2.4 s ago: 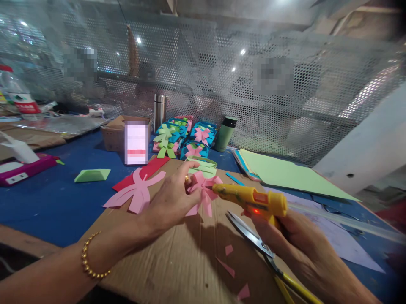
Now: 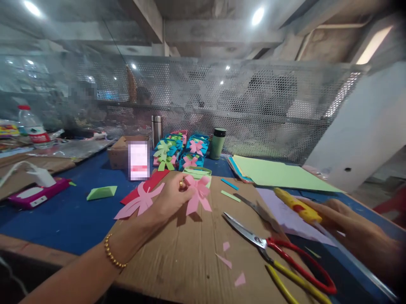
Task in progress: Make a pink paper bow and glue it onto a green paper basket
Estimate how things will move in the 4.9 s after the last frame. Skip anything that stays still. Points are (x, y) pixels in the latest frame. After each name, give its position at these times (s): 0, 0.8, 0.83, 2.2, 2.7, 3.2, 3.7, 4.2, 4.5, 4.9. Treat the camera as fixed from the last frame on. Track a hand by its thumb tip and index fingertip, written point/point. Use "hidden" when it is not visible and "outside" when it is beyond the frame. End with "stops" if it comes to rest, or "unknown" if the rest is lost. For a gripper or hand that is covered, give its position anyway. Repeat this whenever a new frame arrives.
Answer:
pink paper bow: (197, 190) (207, 202) (208, 202) (186, 212) stops
yellow hot glue gun: hidden (307, 220) (307, 220) (291, 212) (265, 174) (238, 186) (235, 191) stops
green paper basket: (199, 176) (199, 176) (199, 176) (197, 179) (200, 181) (203, 182) (207, 184) stops
left hand: (196, 188)/(194, 184) (205, 202)/(206, 193) (206, 202)/(207, 191) (186, 180)/(183, 174) (188, 183)/(186, 176) unknown

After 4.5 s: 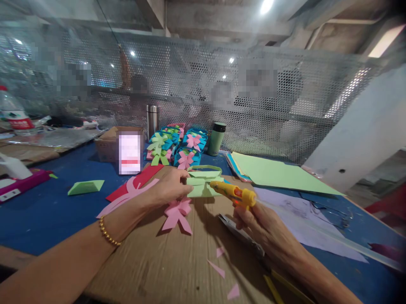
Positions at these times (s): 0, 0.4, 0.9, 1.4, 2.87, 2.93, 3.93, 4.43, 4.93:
pink paper bow: (178, 213) (178, 213) (178, 213) (178, 213) (178, 213) (178, 213) (172, 206) (209, 196) (210, 196)
yellow hot glue gun: (235, 193) (236, 193) (234, 195) (234, 193) (288, 224) (289, 224) (297, 227) stops
green paper basket: (204, 184) (204, 184) (204, 185) (204, 185) (189, 164) (188, 164) (189, 168) (205, 180) (205, 182)
left hand: (190, 189)/(189, 189) (191, 189)/(190, 188) (191, 189)/(190, 190) (191, 189)/(190, 189) (176, 169)/(178, 169) (176, 168)/(178, 168) (178, 172)/(177, 173) (192, 188)/(189, 190) (193, 189)/(189, 192)
right hand: (236, 206)/(240, 224) (238, 205)/(244, 223) (236, 207)/(243, 226) (237, 205)/(242, 222) (281, 209)/(281, 211) (250, 208)/(255, 216) (183, 194)/(189, 200) (219, 185)/(228, 188) (219, 184)/(225, 191)

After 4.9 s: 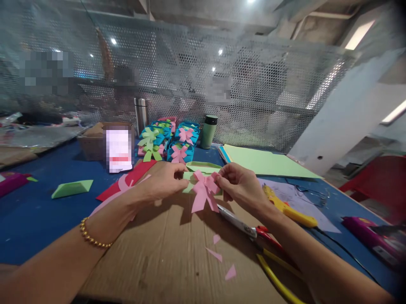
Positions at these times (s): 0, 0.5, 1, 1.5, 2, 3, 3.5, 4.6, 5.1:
green paper basket: (200, 174) (199, 180) (201, 181) (201, 182) (202, 180) (205, 180) stops
left hand: (188, 182)/(184, 185) (198, 180)/(191, 186) (199, 181)/(192, 187) (201, 181)/(189, 189) (199, 180)/(185, 188) (201, 180)/(186, 188) (202, 182)/(190, 191) stops
right hand: (213, 175)/(219, 181) (213, 175)/(218, 182) (215, 177)/(218, 182) (215, 178)/(218, 183) (218, 180)/(218, 180) (213, 189)/(209, 173) (215, 188)/(211, 179) (216, 186)/(215, 182) (217, 187)/(219, 187)

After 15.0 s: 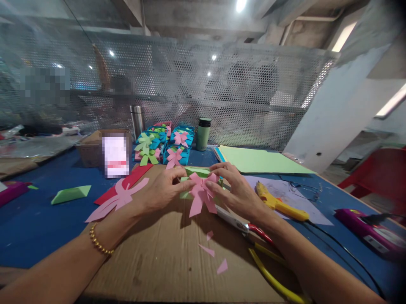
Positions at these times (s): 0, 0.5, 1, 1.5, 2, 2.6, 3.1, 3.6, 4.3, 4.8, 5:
pink paper bow: (202, 189) (202, 191) (204, 195) (202, 195) (202, 195) (201, 201) (200, 201) (199, 199) (200, 202) (197, 185) (199, 185)
green paper basket: (200, 179) (206, 176) (208, 180) (206, 181) (206, 182) (205, 187) (205, 187) (205, 188) (203, 184) (198, 176) (200, 176)
left hand: (195, 181)/(186, 190) (194, 180)/(187, 185) (197, 185)/(195, 185) (194, 184)/(193, 177) (188, 182)/(194, 183) (186, 188)/(188, 193) (188, 189)/(186, 194) (189, 188)/(189, 194) (196, 189)/(201, 187) (187, 176)/(187, 176) (188, 175)/(188, 175)
right hand: (207, 182)/(209, 184) (235, 158)/(233, 163) (213, 179)/(210, 162) (210, 185)/(206, 168) (210, 184)/(206, 168) (212, 189)/(205, 169) (208, 189)/(198, 183) (206, 190)/(196, 186) (206, 192)/(194, 189) (226, 163)/(219, 158) (218, 167)/(216, 176)

